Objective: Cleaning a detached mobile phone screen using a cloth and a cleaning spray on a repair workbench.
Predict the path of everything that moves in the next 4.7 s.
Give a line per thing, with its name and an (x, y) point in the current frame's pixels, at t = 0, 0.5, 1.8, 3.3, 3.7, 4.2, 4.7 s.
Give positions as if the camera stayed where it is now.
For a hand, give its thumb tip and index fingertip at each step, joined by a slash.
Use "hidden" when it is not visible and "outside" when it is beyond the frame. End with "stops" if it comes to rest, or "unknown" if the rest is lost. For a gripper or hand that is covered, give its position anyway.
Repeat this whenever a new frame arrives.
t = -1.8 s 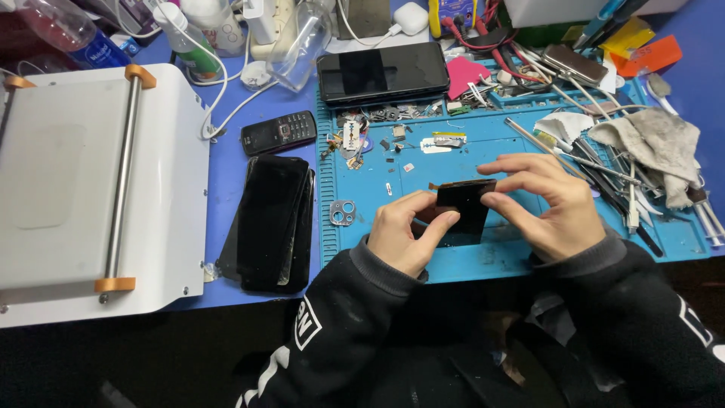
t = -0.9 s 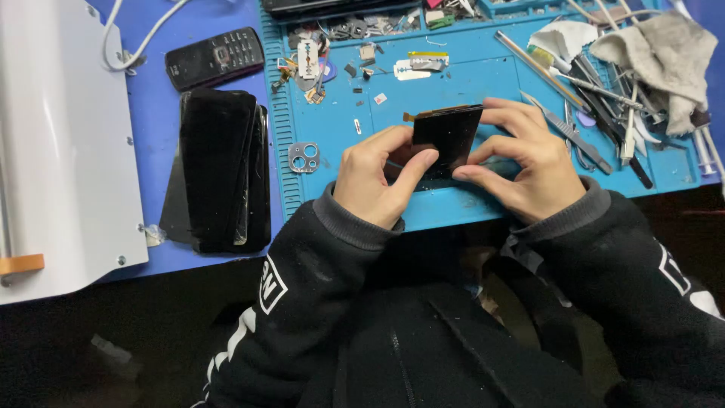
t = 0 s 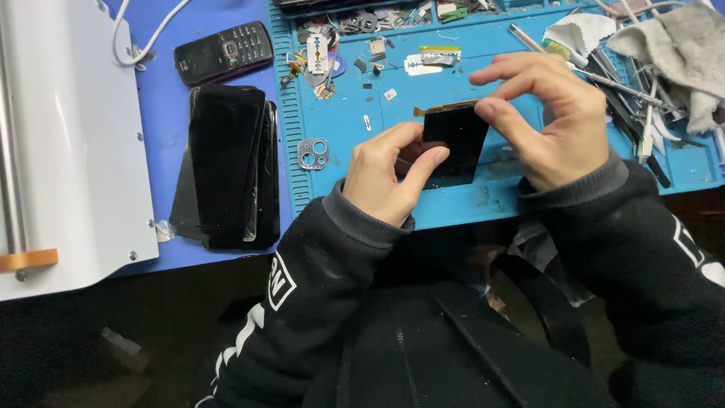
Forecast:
left hand: (442, 154)/(439, 138) (443, 155)/(438, 141) (451, 185)/(438, 136) (455, 172)/(446, 143) (440, 183)/(442, 131) (441, 168)/(439, 134) (449, 159)/(445, 129)
right hand: (482, 112)/(497, 104) (490, 123)/(498, 109) (462, 155)/(479, 126) (438, 176)/(463, 107) (467, 150)/(489, 112) (462, 178)/(482, 134) (460, 185)/(475, 138)

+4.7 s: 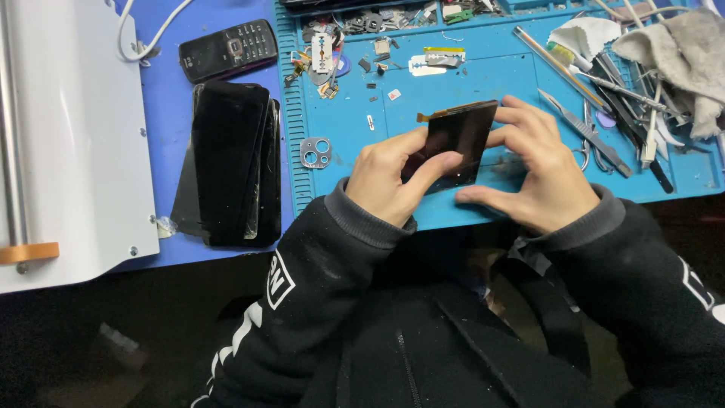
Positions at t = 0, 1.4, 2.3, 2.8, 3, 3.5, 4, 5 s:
detached black phone screen with orange flex cable: (458, 143) (461, 150) (456, 152) (455, 150) (456, 149) (459, 153) (438, 134) (426, 123)
left hand: (457, 166)/(453, 137) (449, 164)/(451, 143) (447, 160)/(447, 142) (444, 160)/(443, 142) (443, 161)/(445, 142) (443, 166)/(446, 148) (431, 149)/(431, 136) (423, 139)/(422, 120)
right hand: (466, 192)/(482, 146) (482, 190)/(488, 165) (489, 144)/(495, 132) (481, 150)/(483, 125) (476, 160)/(479, 148) (486, 158)/(493, 147) (467, 189)/(475, 165) (471, 160)/(457, 158)

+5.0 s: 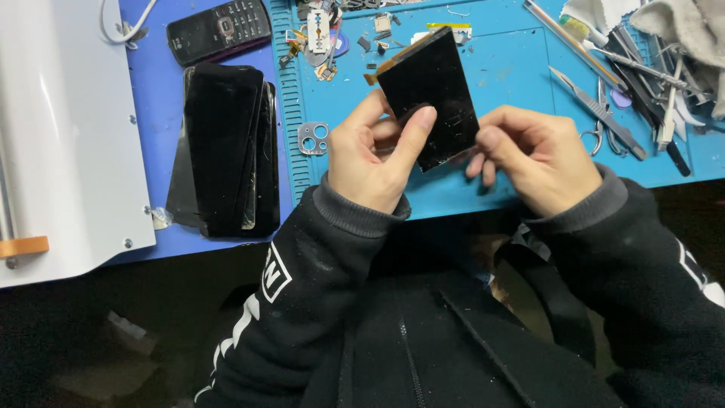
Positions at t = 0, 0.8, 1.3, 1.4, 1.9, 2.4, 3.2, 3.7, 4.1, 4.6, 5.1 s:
detached black phone screen with orange flex cable: (431, 99) (425, 90) (437, 88) (434, 87) (425, 89) (428, 95) (535, 42) (468, 99) (460, 95) (493, 109) (479, 127)
left hand: (428, 117)/(426, 95) (420, 109)/(417, 97) (432, 119)/(429, 97) (431, 116)/(426, 94) (419, 110)/(417, 92) (421, 112)/(422, 98) (452, 155)/(468, 146) (442, 130)/(446, 139) (437, 126)/(440, 138) (403, 106)/(413, 61) (455, 144)/(461, 129)
right hand: (480, 138)/(464, 136) (495, 164)/(477, 147) (436, 158)/(429, 162) (440, 169)/(434, 173) (478, 172)/(468, 145) (532, 106)/(522, 96) (547, 90)/(545, 99) (497, 138)/(487, 143) (539, 86)/(519, 96) (509, 126)/(505, 132) (507, 141)/(506, 140)

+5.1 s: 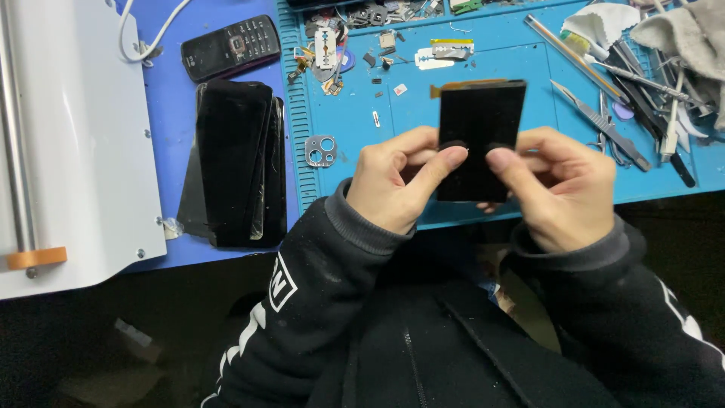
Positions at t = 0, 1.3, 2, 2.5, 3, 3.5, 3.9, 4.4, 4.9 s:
detached black phone screen with orange flex cable: (478, 141) (364, 262) (350, 268) (362, 275) (457, 133) (364, 172) (387, 191) (335, 195) (358, 192)
grey-white cleaning cloth: (689, 45) (682, 23) (441, 183) (586, 214) (612, 181) (473, 123) (484, 158) (538, 231) (710, 270)
left hand: (454, 157)/(460, 143) (365, 257)/(391, 214) (370, 255)/(362, 207) (357, 247)/(394, 233) (497, 103)/(460, 68) (369, 134)/(337, 99) (360, 158)/(366, 116) (264, 170)/(301, 133) (303, 160)/(333, 121)
right hand: (505, 154)/(504, 153) (700, 32)/(715, 4) (511, 185)/(451, 177) (594, 176)/(557, 162) (661, 182)/(617, 148) (543, 140)/(499, 109) (546, 160)/(486, 133) (616, 221)/(541, 200) (643, 271)/(585, 254)

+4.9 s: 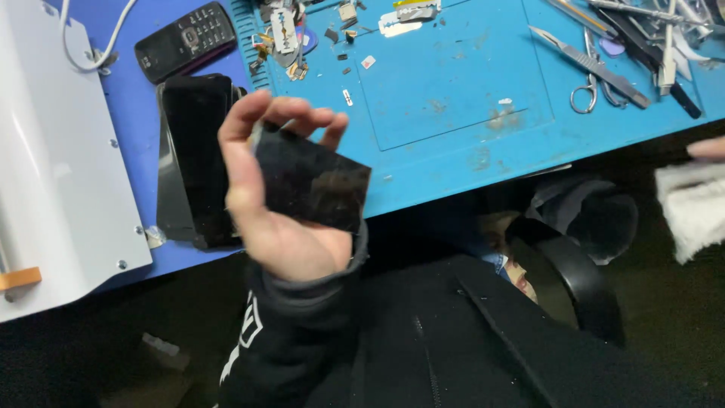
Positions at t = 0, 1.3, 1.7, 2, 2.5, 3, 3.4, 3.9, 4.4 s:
detached black phone screen with orange flex cable: (312, 179) (385, 111) stops
grey-white cleaning cloth: (691, 206) (530, 139) (556, 179) (400, 194) (261, 248) (171, 370) (239, 350) (257, 324) (314, 266)
left hand: (233, 156)/(265, 110) (346, 213)/(327, 164) (419, 204)/(402, 146) (357, 164)/(364, 149) (183, 245)/(213, 224) (121, 359)/(172, 317) (233, 326)/(230, 310) (216, 336)/(237, 293) (304, 314)/(294, 246)
right hand: (626, 217)/(567, 207) (524, 111)/(524, 114) (574, 135)/(558, 123) (435, 150)/(410, 141) (265, 138)/(261, 127) (284, 319)/(233, 279) (275, 246)/(243, 225) (323, 344)/(258, 284) (348, 233)/(342, 213)

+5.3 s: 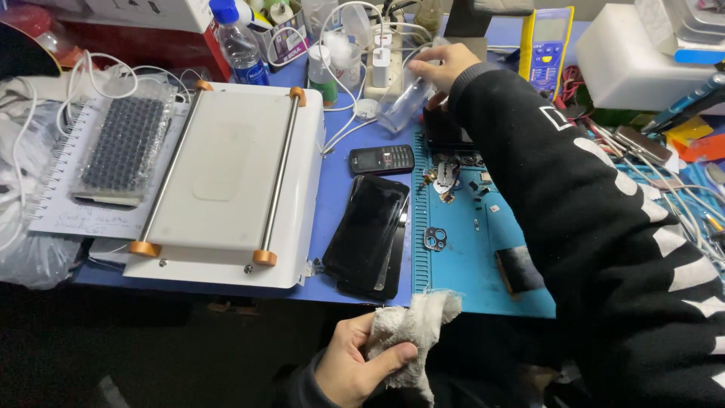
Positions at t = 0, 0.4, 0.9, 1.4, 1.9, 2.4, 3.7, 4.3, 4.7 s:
grey-white cleaning cloth: (410, 334) (410, 349) (396, 338) (424, 336) (416, 321) (416, 324) (393, 330) (509, 333) (534, 358)
clear plastic spray bottle: (410, 93) (416, 78) (511, 186) (545, 279) (513, 400) (502, 388) (362, 136) hidden hidden
left hand: (412, 351)/(420, 326) (411, 355)/(417, 335) (396, 342)/(406, 323) (408, 323)/(422, 296) (389, 306)/(427, 303) (395, 318)/(427, 317) (366, 325)/(397, 309) (512, 299)/(519, 296) (527, 334)/(521, 315)
right hand: (409, 64)/(415, 60) (421, 56)/(428, 29) (527, 151)/(540, 114) (544, 267)/(576, 219) (536, 379)/(483, 314) (513, 366)/(480, 354) (405, 118)/(407, 119) (522, 344)/(500, 315) (548, 375)/(536, 351)

